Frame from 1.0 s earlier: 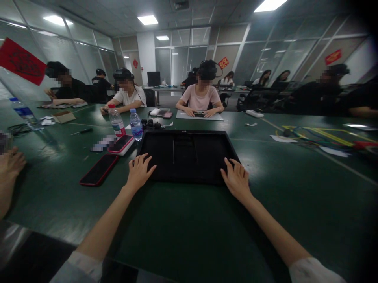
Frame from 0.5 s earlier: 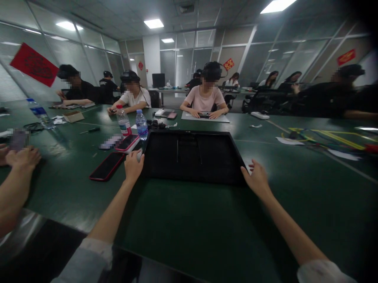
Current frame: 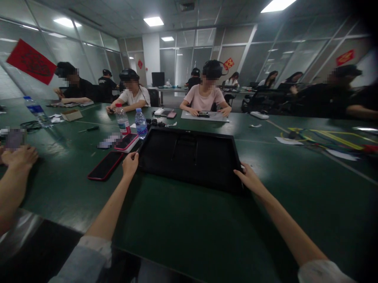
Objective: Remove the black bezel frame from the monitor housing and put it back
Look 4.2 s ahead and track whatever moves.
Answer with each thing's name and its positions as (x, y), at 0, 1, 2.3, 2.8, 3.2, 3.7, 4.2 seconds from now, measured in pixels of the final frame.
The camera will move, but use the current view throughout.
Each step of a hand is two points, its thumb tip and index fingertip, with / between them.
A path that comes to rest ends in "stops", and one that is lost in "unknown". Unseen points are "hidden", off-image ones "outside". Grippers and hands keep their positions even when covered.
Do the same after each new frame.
black monitor bezel frame: (189, 157) (261, 153) (334, 169) (305, 133) (240, 133) (190, 150) (187, 158)
black plastic monitor housing: (189, 158) (261, 154) (327, 168) stops
right hand: (233, 168)/(235, 160) (294, 175)/(320, 167) (377, 207)/outside (300, 171)/(337, 158) (270, 165)/(299, 152) (241, 166)/(242, 157) (237, 169)/(235, 161)

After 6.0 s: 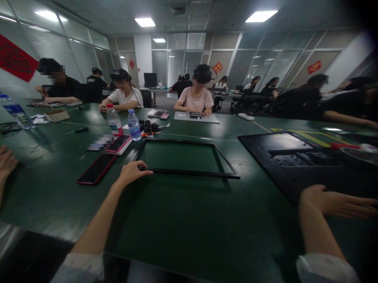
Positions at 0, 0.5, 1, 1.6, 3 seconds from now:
black monitor bezel frame: (182, 158) (191, 138) (186, 118) (198, 134) (182, 157)
black plastic monitor housing: (301, 164) hidden hidden (183, 159) (182, 158)
left hand: (152, 172)/(145, 169) (150, 164)/(145, 163) (146, 157)/(143, 158) (150, 162)/(144, 160) (151, 174)/(145, 174)

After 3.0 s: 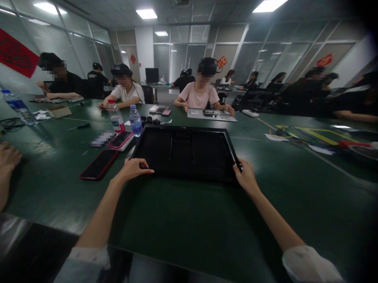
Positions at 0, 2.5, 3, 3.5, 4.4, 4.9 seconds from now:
black monitor bezel frame: (184, 153) (296, 156) hidden hidden (194, 151) (191, 159)
black plastic monitor housing: (184, 155) (293, 157) (298, 160) (302, 163) stops
left hand: (153, 171)/(147, 170) (129, 154)/(129, 151) (130, 155)/(130, 151) (131, 154)/(132, 151) (141, 155)/(137, 150) (153, 172)/(150, 169)
right hand: (234, 166)/(234, 159) (306, 173)/(334, 167) unknown

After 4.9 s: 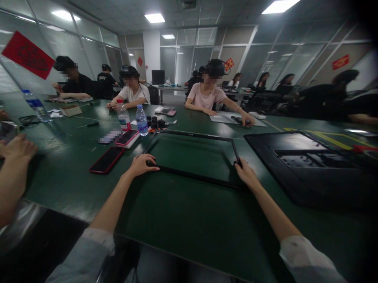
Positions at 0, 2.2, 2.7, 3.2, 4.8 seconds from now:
black monitor bezel frame: (195, 158) (210, 109) (197, 140) (198, 148) (195, 156)
black plastic monitor housing: (307, 164) (217, 151) (194, 153) stops
left hand: (158, 169)/(155, 166) (154, 151)/(149, 151) (158, 159)/(151, 155) (159, 163)/(155, 158) (128, 140)/(114, 133)
right hand: (235, 165)/(234, 159) (249, 169)/(253, 155) (255, 155)/(250, 156) (244, 164)/(242, 160) (240, 165)/(242, 160)

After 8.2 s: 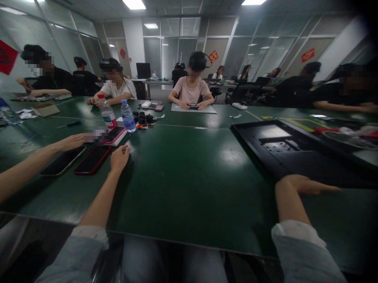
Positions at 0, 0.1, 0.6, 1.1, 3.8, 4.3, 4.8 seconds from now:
black monitor bezel frame: hidden hidden hidden (224, 124) (188, 120) (188, 129) (181, 139)
black plastic monitor housing: hidden hidden (282, 149) (282, 149) (222, 141) (177, 144) (178, 143)
left hand: (129, 148)/(128, 147) (129, 148)/(128, 147) (129, 147)/(128, 146) (130, 142)/(126, 138) (144, 152)/(139, 151) (144, 155)/(137, 152) (144, 160)/(137, 156)

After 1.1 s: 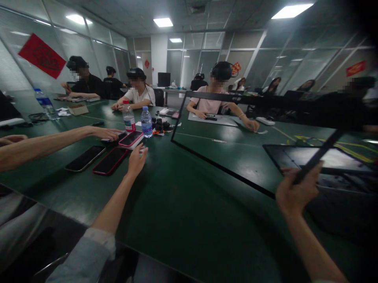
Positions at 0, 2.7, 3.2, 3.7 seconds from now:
black monitor bezel frame: (251, 141) (210, 133) (208, 142) (200, 152)
black plastic monitor housing: (331, 182) (248, 161) (194, 156) (195, 156)
left hand: (146, 149)/(143, 144) (160, 161)/(154, 159) (159, 163)/(153, 160) (158, 169)/(152, 164)
right hand: (289, 171)/(322, 163) (272, 187)/(293, 177) (245, 176)/(246, 171) (246, 173)/(245, 166)

